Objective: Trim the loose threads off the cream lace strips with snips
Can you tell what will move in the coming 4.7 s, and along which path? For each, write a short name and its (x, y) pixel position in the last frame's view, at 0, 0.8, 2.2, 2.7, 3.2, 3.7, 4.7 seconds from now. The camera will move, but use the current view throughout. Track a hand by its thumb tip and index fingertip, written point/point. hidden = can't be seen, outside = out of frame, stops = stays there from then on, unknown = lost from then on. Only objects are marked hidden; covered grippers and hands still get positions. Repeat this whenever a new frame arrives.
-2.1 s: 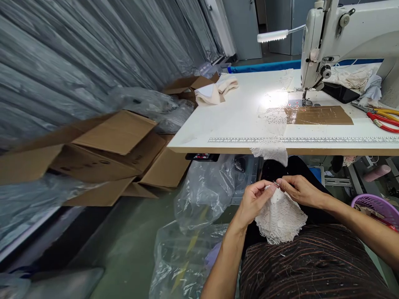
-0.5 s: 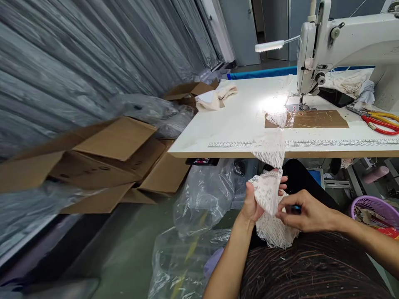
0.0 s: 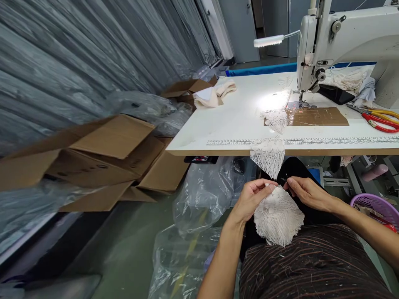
blue-handled thread snips: (287, 181) (277, 184) (301, 167) (294, 195) (285, 187) (278, 178) (300, 163)
stack of cream lace pieces: (279, 216) (279, 217) (287, 217) (279, 222) (279, 215) (279, 215) (287, 217)
left hand: (278, 186)/(278, 186) (280, 187)/(279, 191) (288, 207)/(289, 198) (247, 186)/(280, 176) (279, 187)/(277, 186) (275, 184)/(277, 187) (287, 207)/(290, 202)
right hand: (286, 178)/(284, 193) (275, 183)/(286, 194) (288, 167)/(289, 166) (275, 199)/(283, 206) (286, 188)/(286, 198) (277, 173)/(280, 189) (283, 161)/(283, 163)

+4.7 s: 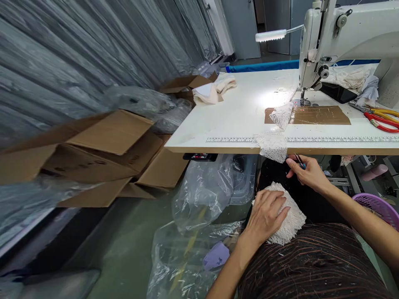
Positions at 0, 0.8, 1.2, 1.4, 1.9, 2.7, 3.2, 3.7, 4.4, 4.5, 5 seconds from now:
blue-handled thread snips: (300, 162) (294, 213) (280, 185) (276, 185) (294, 207) (293, 175) (297, 208) (279, 188) (279, 189) (278, 188) (296, 209)
stack of cream lace pieces: (287, 216) (273, 215) (278, 217) (278, 217) (277, 217) (282, 215) (279, 226) (281, 221) stops
chained cream lace strip: (275, 141) (275, 150) (275, 150) (275, 151) (277, 144) (281, 141) (281, 151) (281, 153) (281, 142) stops
left hand: (287, 206)/(289, 201) (282, 190)/(280, 181) (278, 188)/(278, 190) (277, 188)/(277, 192) (279, 191)/(275, 184) (276, 204)/(278, 198) (284, 200)/(284, 199) (280, 195)/(282, 195) (279, 192)/(278, 196) (280, 193)/(279, 196) (282, 193)/(282, 185)
right hand: (283, 160)/(284, 162) (286, 224)/(286, 225) (280, 182)/(283, 197) (273, 182)/(284, 196) (280, 213)/(291, 216) (286, 178)/(281, 185) (282, 215)/(283, 215) (278, 184)/(284, 198) (278, 186)/(283, 198) (277, 186)/(283, 198) (283, 216)/(291, 214)

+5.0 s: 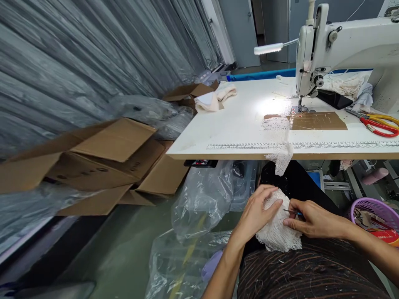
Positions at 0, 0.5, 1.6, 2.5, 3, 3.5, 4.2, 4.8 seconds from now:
blue-handled thread snips: (295, 214) (302, 178) (279, 192) (295, 210) (305, 177) (296, 209) (278, 184) (288, 196)
stack of cream lace pieces: (278, 226) (286, 229) (281, 225) (278, 224) (284, 227) (278, 228) (280, 223) (279, 224)
chained cream lace strip: (279, 147) (286, 154) (275, 153) (276, 146) (280, 160) (274, 157) (276, 150) (276, 150)
left hand: (282, 198)/(281, 190) (294, 196)/(294, 204) (280, 198)/(282, 199) (281, 193)/(277, 182) (293, 191)/(292, 198) (276, 187)/(288, 189) (280, 192)/(283, 196) (279, 192)/(281, 198)
right hand: (282, 221)/(290, 219) (285, 182)/(292, 182) (276, 189)/(285, 204) (284, 215)/(293, 214) (287, 180)/(292, 177) (281, 213)/(285, 220) (277, 184)/(287, 197) (277, 201)/(285, 206)

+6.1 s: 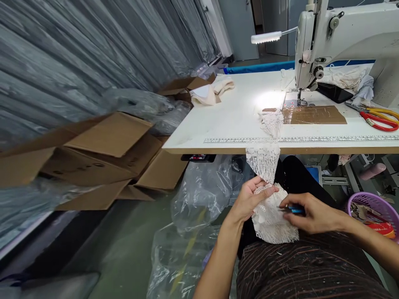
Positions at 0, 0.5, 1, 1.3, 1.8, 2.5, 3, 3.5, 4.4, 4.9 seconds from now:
blue-handled thread snips: (293, 210) (276, 185) (275, 180) (292, 196) (291, 173) (290, 179) (284, 187) (275, 181) (289, 198) (290, 188)
chained cream lace strip: (265, 151) (263, 152) (268, 143) (268, 143) (268, 143) (265, 155) (266, 148) (265, 148) (265, 140) (265, 140)
left hand: (277, 188)/(275, 181) (270, 185)/(272, 188) (273, 187)/(273, 192) (274, 196)/(274, 189) (278, 190)/(275, 174) (258, 174)/(270, 169) (274, 189)/(273, 183) (274, 182)/(272, 188) (274, 186)/(270, 192) (279, 192)/(279, 196)
right hand: (284, 215)/(284, 219) (275, 182)/(277, 194) (274, 178)/(278, 195) (279, 199)/(288, 204) (274, 177)/(272, 182) (271, 181)/(277, 189) (281, 190)/(281, 198) (274, 177)/(278, 193) (273, 214)/(285, 210) (278, 190)/(274, 194)

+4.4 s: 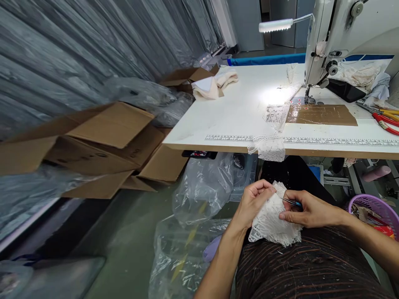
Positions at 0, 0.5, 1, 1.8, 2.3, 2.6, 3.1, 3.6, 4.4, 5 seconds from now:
blue-handled thread snips: (293, 203) (295, 193) (299, 186) (299, 215) (295, 164) (291, 209) (282, 181) (273, 185) (272, 187) (301, 195)
stack of cream lace pieces: (275, 219) (281, 222) (282, 219) (278, 219) (286, 219) (277, 223) (279, 219) stops
chained cream lace strip: (270, 140) (270, 140) (270, 140) (270, 140) (271, 144) (271, 144) (272, 148) (271, 151) (274, 144) (274, 144)
left hand: (278, 189)/(273, 195) (284, 198)/(283, 200) (286, 199)/(285, 203) (281, 194)/(279, 195) (292, 209)/(291, 196) (238, 178)/(278, 168) (273, 191)/(273, 193) (273, 189)/(275, 192) (275, 188)/(272, 196) (276, 175)/(271, 170)
right hand: (277, 220)/(289, 215) (283, 195)/(278, 198) (286, 189)/(285, 193) (284, 234)/(295, 222) (276, 163)/(277, 166) (271, 216)/(279, 225) (283, 185)/(285, 197) (271, 182)/(276, 196) (271, 184)/(279, 198) (286, 200)/(296, 200)

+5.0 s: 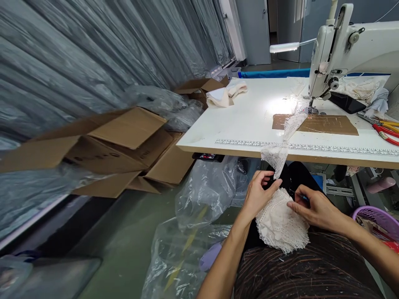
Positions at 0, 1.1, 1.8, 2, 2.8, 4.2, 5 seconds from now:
blue-handled thread snips: (304, 199) (303, 205) (284, 190) (280, 193) (309, 211) (293, 162) (310, 204)
chained cream lace strip: (279, 149) (292, 151) (293, 147) (293, 147) (293, 147) (297, 136) (299, 144)
left hand: (279, 180)/(274, 174) (284, 193)/(287, 191) (281, 196)/(282, 198) (284, 197)/(281, 204) (281, 178)/(275, 171) (272, 211)/(272, 188) (285, 181)/(296, 177)
right hand: (289, 203)/(299, 205) (286, 213)/(288, 216) (282, 187)/(286, 202) (279, 193)/(290, 205) (301, 225)/(304, 213) (287, 163)/(290, 158) (294, 196)/(290, 203)

